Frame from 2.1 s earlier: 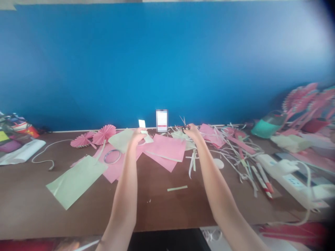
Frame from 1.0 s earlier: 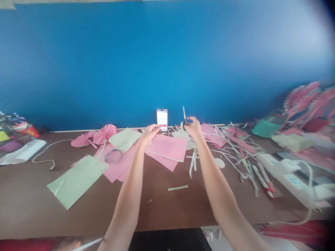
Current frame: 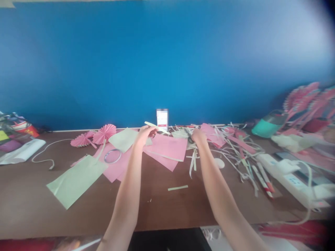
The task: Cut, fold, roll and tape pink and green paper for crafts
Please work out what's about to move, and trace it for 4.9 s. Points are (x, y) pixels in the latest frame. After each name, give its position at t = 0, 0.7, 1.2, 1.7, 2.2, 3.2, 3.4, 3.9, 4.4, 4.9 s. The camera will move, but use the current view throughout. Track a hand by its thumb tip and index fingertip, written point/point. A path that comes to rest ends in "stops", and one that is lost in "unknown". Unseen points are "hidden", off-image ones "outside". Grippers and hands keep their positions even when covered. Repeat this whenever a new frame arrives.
pink paper sheet with green edging: (167, 148) (167, 148) (168, 150) (166, 141) (167, 135) (178, 124) (179, 122) (184, 120) (167, 130) (164, 140)
plain pink paper sheet: (168, 163) (168, 163) (164, 164) (169, 161) (171, 155) (163, 139) (162, 135) (170, 153) (180, 163) (180, 163)
narrow pale green paper strip: (155, 127) (162, 133) (167, 137) (173, 128) (174, 122) (189, 108) (192, 108) (199, 105) (179, 116) (173, 123)
left hand: (156, 127)/(157, 129) (162, 137)/(157, 135) (161, 139)/(156, 138) (151, 127)/(154, 128) (159, 132)/(160, 128) (154, 132)/(160, 135) (152, 134)/(160, 132) (150, 146)/(158, 145) unknown

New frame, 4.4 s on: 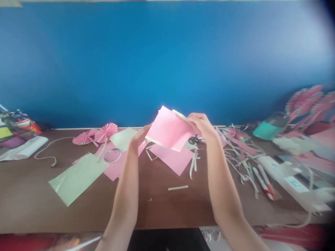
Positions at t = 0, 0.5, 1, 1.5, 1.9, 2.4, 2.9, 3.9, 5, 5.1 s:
pink paper sheet with green edging: (170, 130) (166, 139) (166, 145) (166, 146) (167, 145) (168, 146) (167, 145) stops
narrow pale green paper strip: (182, 116) (175, 123) (200, 102) (189, 106) (178, 107) (174, 108) (167, 118) (162, 124) stops
right hand: (188, 119)/(192, 124) (180, 123)/(181, 127) (195, 111)/(195, 106) (190, 107)/(187, 111) (182, 111)/(181, 114) (177, 114)/(177, 120) (170, 121)/(169, 123) (164, 123)/(167, 131) stops

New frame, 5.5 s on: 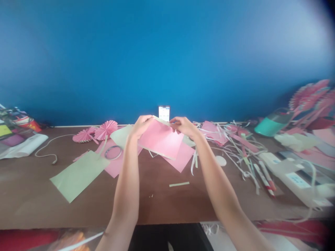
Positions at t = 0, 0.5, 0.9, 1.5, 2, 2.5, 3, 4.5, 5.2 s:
pink paper sheet with green edging: (161, 139) (163, 140) (161, 138) (162, 141) (159, 141) (159, 141) (157, 145) (115, 155) (120, 147)
left hand: (156, 118)/(155, 123) (156, 117)/(156, 123) (156, 116)/(157, 121) (165, 126)/(164, 127) (157, 127)/(157, 129) (162, 129)/(163, 130) (159, 128)/(160, 130) (112, 121)/(118, 128) (129, 114)/(130, 122)
right hand: (169, 125)/(169, 125) (171, 126)/(169, 127) (171, 126)/(170, 129) (167, 126)/(167, 129) (173, 127)/(169, 130) (170, 128)/(168, 131) (172, 129)/(170, 131) (177, 133)/(174, 133) unknown

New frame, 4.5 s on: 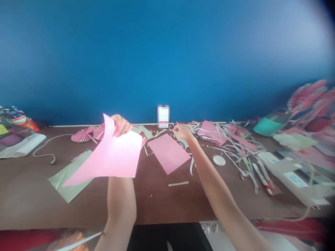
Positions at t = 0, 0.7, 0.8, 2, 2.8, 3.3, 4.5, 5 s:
pink paper sheet with green edging: (114, 155) (119, 147) (125, 149) (158, 152) (158, 152) (157, 150) stops
left hand: (111, 121)/(117, 128) (128, 113)/(130, 121) (129, 113)/(130, 121) (163, 136)/(162, 135) (163, 133)/(162, 137) (162, 132)/(161, 136) (163, 132)/(164, 133) (163, 129)/(162, 133)

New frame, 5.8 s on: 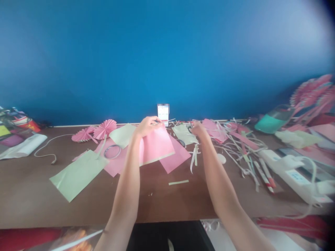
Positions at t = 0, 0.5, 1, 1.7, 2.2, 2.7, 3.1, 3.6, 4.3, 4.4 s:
black-handled scissors: (191, 129) (180, 125) (176, 126) (176, 126) (180, 118) (186, 137) stops
pink paper sheet with green edging: (157, 145) (157, 143) (156, 143) (158, 143) (158, 143) (161, 146) (162, 146) (172, 137) (160, 129) (158, 129)
narrow pale green paper strip: hidden hidden hidden hidden hidden hidden hidden (164, 123) (159, 116) (162, 117)
left hand: (162, 123)/(162, 125) (159, 120)/(159, 123) (157, 119)/(158, 121) (158, 118)/(160, 120) (159, 119)/(160, 120) (165, 129)/(166, 121) (164, 129)/(165, 125) (153, 128)/(154, 130) (147, 114)/(151, 112) (152, 114)/(157, 114)
right hand: (192, 132)/(191, 127) (180, 130)/(177, 125) (177, 130)/(172, 124) (176, 129)/(170, 125) (180, 123)/(178, 120) (180, 128)/(183, 132) (171, 124)/(170, 126) (187, 119)/(185, 119) (180, 118)/(179, 116) (173, 121)/(170, 119)

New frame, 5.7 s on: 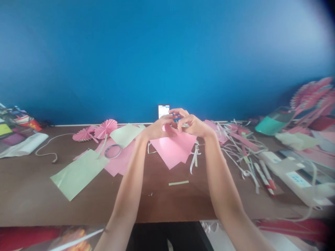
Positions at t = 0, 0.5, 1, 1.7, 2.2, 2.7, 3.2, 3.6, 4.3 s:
black-handled scissors: (188, 137) (188, 137) (189, 134) (189, 112) (174, 123) (183, 120) (182, 117) (179, 118) (189, 127)
pink paper sheet with green edging: (181, 142) (158, 145) (156, 145) (155, 127) (153, 119) (150, 122) (156, 140) (159, 141) (153, 147)
left hand: (176, 134)/(177, 129) (158, 131)/(159, 132) (158, 128)/(159, 130) (144, 115)/(145, 117) (137, 113)/(139, 114) (136, 114)/(138, 114) (158, 124)/(158, 126) (166, 126)/(167, 126) (159, 128)/(160, 128)

